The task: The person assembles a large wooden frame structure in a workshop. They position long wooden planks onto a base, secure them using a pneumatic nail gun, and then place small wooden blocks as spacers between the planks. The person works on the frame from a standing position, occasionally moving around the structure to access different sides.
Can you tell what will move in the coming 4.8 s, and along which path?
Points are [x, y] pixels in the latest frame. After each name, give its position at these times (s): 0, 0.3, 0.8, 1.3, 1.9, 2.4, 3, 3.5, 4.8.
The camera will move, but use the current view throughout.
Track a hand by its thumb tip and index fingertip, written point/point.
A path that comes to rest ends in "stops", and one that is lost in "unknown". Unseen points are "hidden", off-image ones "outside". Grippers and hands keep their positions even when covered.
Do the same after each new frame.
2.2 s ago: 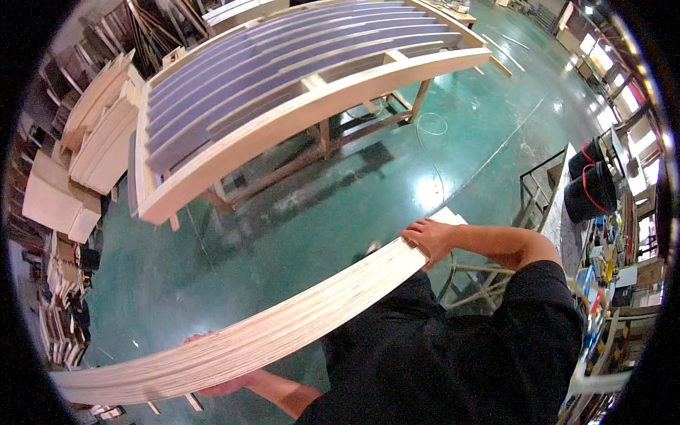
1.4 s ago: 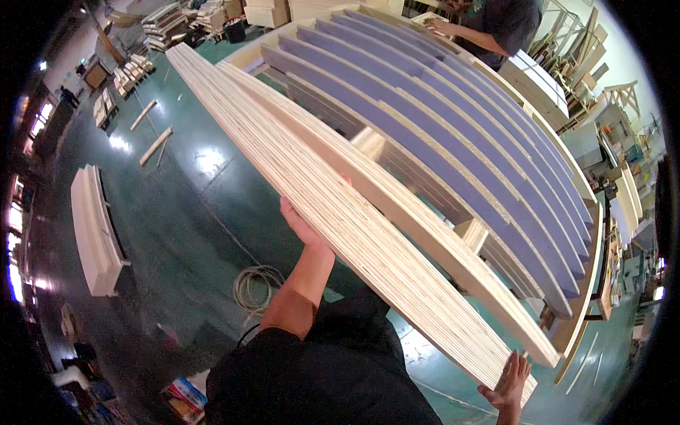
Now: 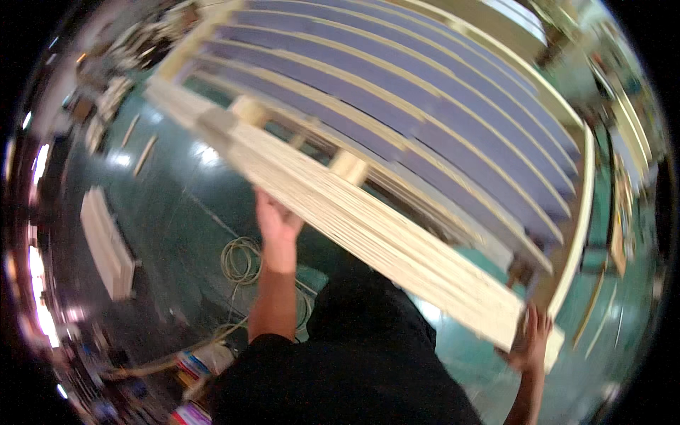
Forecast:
long plywood plank: [356, 208] [419, 255] [414, 257] [344, 233] stops
long plywood plank: [345, 231] [399, 272] [391, 274] [348, 272] [365, 89] [430, 32] outside [382, 19] [382, 19]
left hand: [249, 185]/[269, 168] [221, 189]/[237, 177] [248, 199]/[241, 185] [240, 213]/[249, 202] [286, 40]/[302, 45] outside [286, 207]/[296, 217] [277, 282]/[278, 279] [269, 251]/[268, 249]
right hand: [498, 349]/[528, 306] [474, 324]/[505, 278] [463, 326]/[488, 283] [482, 343]/[509, 315] [528, 258]/[551, 246] [568, 172]/[586, 168] [577, 95]/[587, 83] [251, 119]/[248, 114] [253, 418]/[248, 424]

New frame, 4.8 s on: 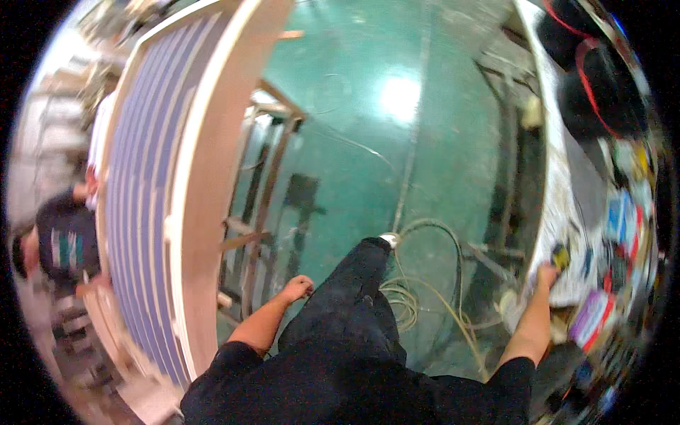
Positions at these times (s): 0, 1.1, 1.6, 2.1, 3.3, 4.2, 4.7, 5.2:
long plywood plank: [198, 212] [198, 212] [192, 386] [191, 394] [188, 389] [190, 388] [190, 384] [189, 379]
yellow pneumatic nail gun: [559, 256] [375, 350] [342, 371] [338, 379] [331, 381] [319, 378] [331, 373] [338, 374]
left hand: [311, 282]/[311, 283] [238, 411]/[226, 416] [205, 414]/[198, 415] [203, 419]/[198, 420] [200, 415]/[196, 415] [201, 413]/[196, 415] [201, 414]/[200, 413] [203, 413]/[203, 414]
right hand: [547, 259]/[556, 264] [393, 333]/[395, 326] [360, 361]/[366, 355] [354, 368]/[358, 361] [350, 372]/[353, 367] [338, 369]/[342, 361] [348, 363]/[350, 356] [354, 365]/[360, 358]

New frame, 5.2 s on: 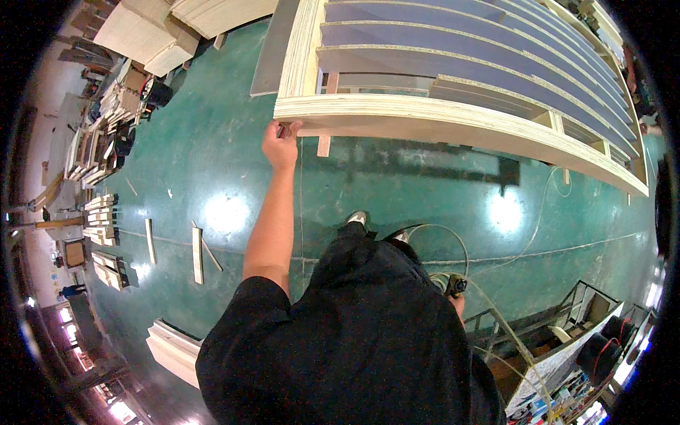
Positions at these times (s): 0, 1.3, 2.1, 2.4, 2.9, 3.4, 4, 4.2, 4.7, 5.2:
long plywood plank: [478, 124] [440, 136] stops
yellow pneumatic nail gun: [455, 286] [270, 258] [213, 231] [241, 213] [236, 193] [250, 146] [261, 131] [263, 129] [262, 133] [249, 136]
left hand: [300, 122]/[284, 122] [295, 112]/[305, 120] [295, 120]/[307, 130] [287, 128]/[298, 138] [286, 124]/[307, 129] [303, 94]/[318, 136] [302, 107]/[318, 144] [301, 109]/[317, 147] [301, 112]/[317, 150] [304, 110]/[318, 155]
right hand: [445, 292]/[450, 293] [272, 250]/[268, 255] [222, 223]/[219, 222] [237, 204]/[239, 216] [239, 176]/[241, 184] [245, 128]/[259, 140] [257, 114]/[268, 128] [261, 112]/[269, 125] [261, 116]/[268, 128] [248, 119]/[257, 128]

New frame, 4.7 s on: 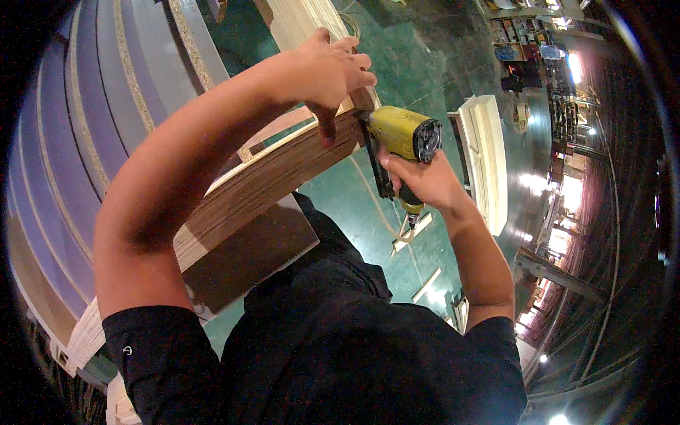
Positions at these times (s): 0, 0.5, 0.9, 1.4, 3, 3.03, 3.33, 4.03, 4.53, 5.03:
yellow pneumatic nail gun: [401, 138] [400, 161] [363, 230] hidden [223, 336] [221, 335] [193, 358] [114, 384] [110, 361] [101, 345]
left hand: [323, 134]/[367, 81] [318, 133]/[368, 80] [310, 144]/[335, 126] [261, 336]/[241, 338] [87, 348]/[75, 342] [88, 350]/[75, 342] [80, 353]/[75, 345] [73, 335]/[82, 340] [71, 337]/[79, 335] [71, 336]/[76, 337]
right hand: [381, 159]/[381, 145] [379, 183]/[378, 167] [349, 245]/[357, 229] [315, 291]/[316, 278] [226, 344]/[225, 332] [225, 345]/[224, 333] [190, 370]/[193, 354] [109, 388]/[111, 372] [106, 351]/[106, 361] [97, 338]/[102, 346]

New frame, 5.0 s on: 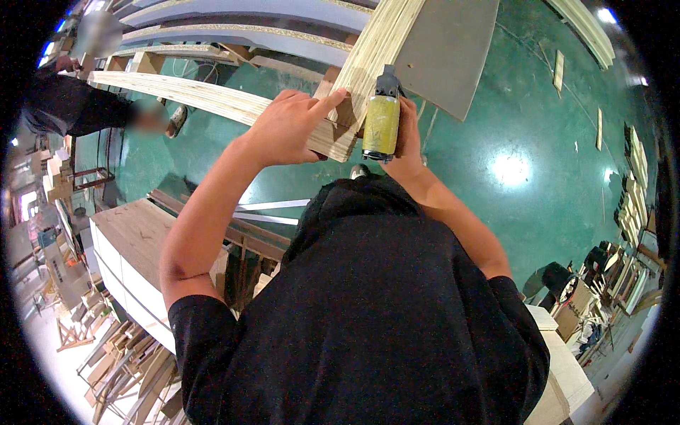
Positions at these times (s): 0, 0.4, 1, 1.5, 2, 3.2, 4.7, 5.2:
yellow pneumatic nail gun: [381, 121] [386, 121] [388, 119] [405, 147] [378, 133] [435, 131] [444, 137] [441, 141]
left hand: [317, 149]/[343, 89] [321, 150]/[344, 90] [325, 147]/[351, 87] [324, 150]/[348, 98] [334, 146]/[351, 95] [335, 150]/[355, 95] [372, 142]/[359, 108] [366, 144]/[354, 109]
right hand: [368, 135]/[390, 94] [370, 134]/[391, 98] [368, 136]/[391, 97] [389, 157]/[393, 125] [364, 168]/[369, 134] [418, 168]/[413, 121] [428, 161]/[436, 134] [424, 161]/[433, 135]

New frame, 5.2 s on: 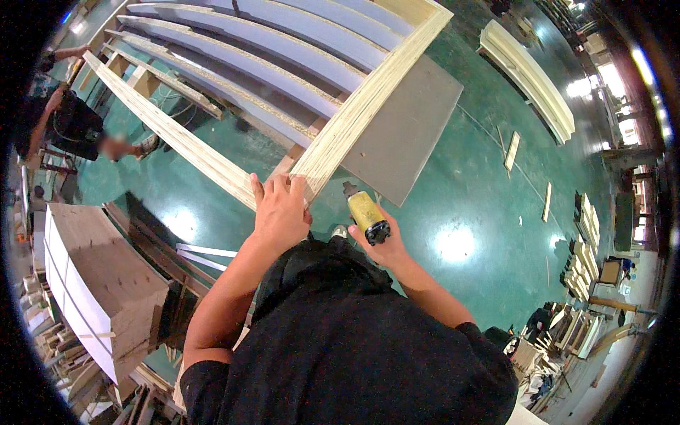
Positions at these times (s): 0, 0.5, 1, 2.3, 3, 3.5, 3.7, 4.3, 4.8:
yellow pneumatic nail gun: [367, 215] [368, 213] [371, 212] [324, 214] [333, 220] [331, 232] [383, 257] [473, 232] [505, 170]
left hand: [302, 211]/[297, 182] [302, 213]/[298, 179] [300, 212]/[299, 179] [280, 202]/[303, 188] [279, 202]/[305, 186] [270, 206]/[304, 184] [268, 203]/[297, 172] [233, 206]/[231, 206] [347, 72]/[347, 66]
right hand: [349, 231]/[361, 209] [347, 227]/[361, 205] [350, 228]/[365, 205] [307, 239]/[314, 216] [323, 250]/[325, 212] [325, 250]/[324, 228] [382, 265]/[376, 244] [474, 238]/[473, 232] [504, 176]/[504, 172]

